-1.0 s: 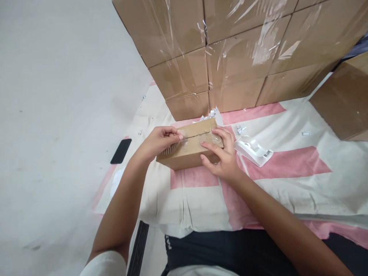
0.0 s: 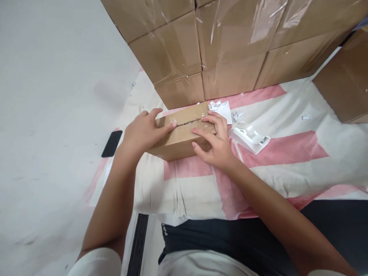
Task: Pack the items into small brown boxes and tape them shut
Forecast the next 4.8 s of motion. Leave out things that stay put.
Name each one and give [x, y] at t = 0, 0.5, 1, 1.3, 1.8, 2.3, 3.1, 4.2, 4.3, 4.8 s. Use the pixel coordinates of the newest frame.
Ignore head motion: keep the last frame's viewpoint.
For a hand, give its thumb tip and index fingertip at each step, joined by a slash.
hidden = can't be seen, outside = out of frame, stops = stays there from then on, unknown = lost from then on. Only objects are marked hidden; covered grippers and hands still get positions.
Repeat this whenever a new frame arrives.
white paper sheet with small labels: [221, 112] [221, 112] [221, 112] [201, 104] [218, 102] [253, 104] [254, 107] [246, 110] [246, 110] [250, 108]
left hand: [176, 126]/[165, 117] [225, 170]/[217, 174] [266, 208]/[253, 203] [265, 210]/[253, 204] [265, 210]/[254, 203] [340, 131]/[324, 143] outside/[356, 178] [348, 142]/[339, 153] [334, 136]/[333, 143] [329, 145]/[320, 143]
right hand: [195, 142]/[191, 133] [224, 114]/[222, 107] [220, 111]/[223, 103] [230, 104]/[224, 102] [249, 98]/[249, 102] [279, 100]/[285, 108] [290, 90]/[287, 106] [283, 106]/[276, 109] [282, 106]/[276, 109] [291, 100]/[284, 103]

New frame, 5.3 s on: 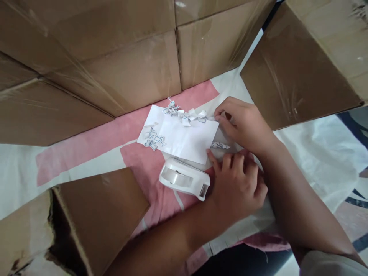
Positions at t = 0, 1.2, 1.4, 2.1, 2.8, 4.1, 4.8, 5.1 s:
white paper sheet with small labels: [179, 133] [188, 122] [191, 129] stops
left hand: [258, 177]/[254, 165] [210, 131]/[210, 116] [204, 131]/[209, 123] [195, 126]/[192, 122] [180, 119]/[178, 118] [178, 116]/[179, 124] [180, 117]/[181, 125] [181, 116]/[182, 124]
right hand: [221, 119]/[217, 121] [215, 122]/[214, 111] [216, 125]/[214, 112] [219, 119]/[211, 115] [210, 136]/[205, 131] [183, 193]/[159, 179] [191, 180]/[156, 168] [189, 179]/[157, 172]

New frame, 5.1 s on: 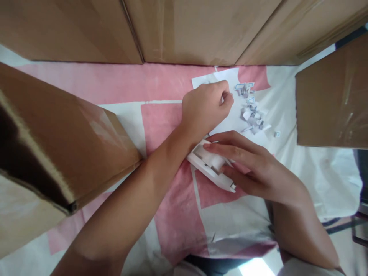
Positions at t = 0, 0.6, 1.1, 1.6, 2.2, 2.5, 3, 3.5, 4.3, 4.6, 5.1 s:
small white label: hidden hidden hidden hidden [267, 111] [276, 103] [269, 108] [262, 108] [275, 108] [298, 99] [315, 99]
left hand: [228, 94]/[224, 104] [226, 95]/[224, 104] [227, 95]/[224, 103] [228, 96]/[223, 105] [233, 96]/[230, 101] [238, 94]/[236, 96] [255, 109]/[263, 98] [251, 109]/[250, 113] [243, 119]/[243, 122] [237, 103]/[243, 99] [244, 101]/[263, 85]
right hand: [224, 167]/[203, 149] [219, 181]/[206, 143] [208, 191]/[204, 143] [213, 202]/[212, 142] [267, 114]/[262, 113] [281, 109]/[273, 99] [272, 115]/[297, 79] [271, 114]/[284, 90] [283, 110]/[280, 113] [298, 102]/[293, 109] [314, 103]/[302, 108]

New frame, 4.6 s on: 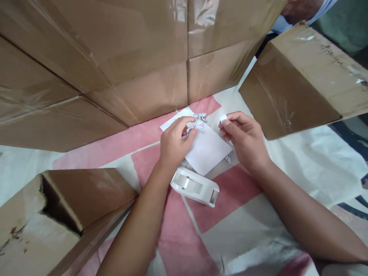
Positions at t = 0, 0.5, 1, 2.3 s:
small brown box with torn patch: [60, 222] [60, 222] [57, 222] [102, 193]
small white label: [223, 118] [227, 118] hidden [132, 245]
left hand: [194, 130]/[195, 127] [191, 131]/[199, 117] unknown

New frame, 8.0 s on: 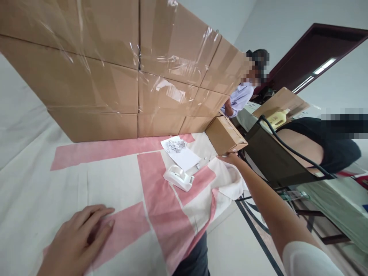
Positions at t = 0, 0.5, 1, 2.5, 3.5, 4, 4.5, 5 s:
small brown box with ragged flaps: hidden hidden outside outside [66, 194] [76, 207] [82, 226] [102, 208]
red snack packet: hidden hidden outside [80, 216] [158, 138] [98, 208] [97, 220] [134, 190]
left hand: [111, 224]/[112, 214] [112, 219]/[117, 213] [30, 144]/[40, 147] outside [66, 241]/[74, 242] [71, 272]/outside outside/[102, 267] unknown

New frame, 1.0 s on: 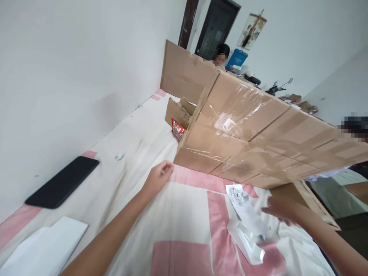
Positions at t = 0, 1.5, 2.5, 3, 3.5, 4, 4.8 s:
small brown box with ragged flaps: [179, 113] [187, 204] [222, 240] [222, 253] [222, 270] [219, 255] [215, 238]
red snack packet: [178, 130] [198, 246] [271, 217] [193, 238] [189, 248] [213, 235] [213, 235]
left hand: [173, 170]/[174, 172] [157, 146]/[158, 145] [201, 269]/[205, 274] outside outside unknown
right hand: [258, 209]/[273, 217] [199, 239]/[179, 212] [262, 237]/[260, 211] [204, 250]/[203, 240] [195, 253]/[197, 244] outside/[292, 270] [281, 266]/[268, 245]

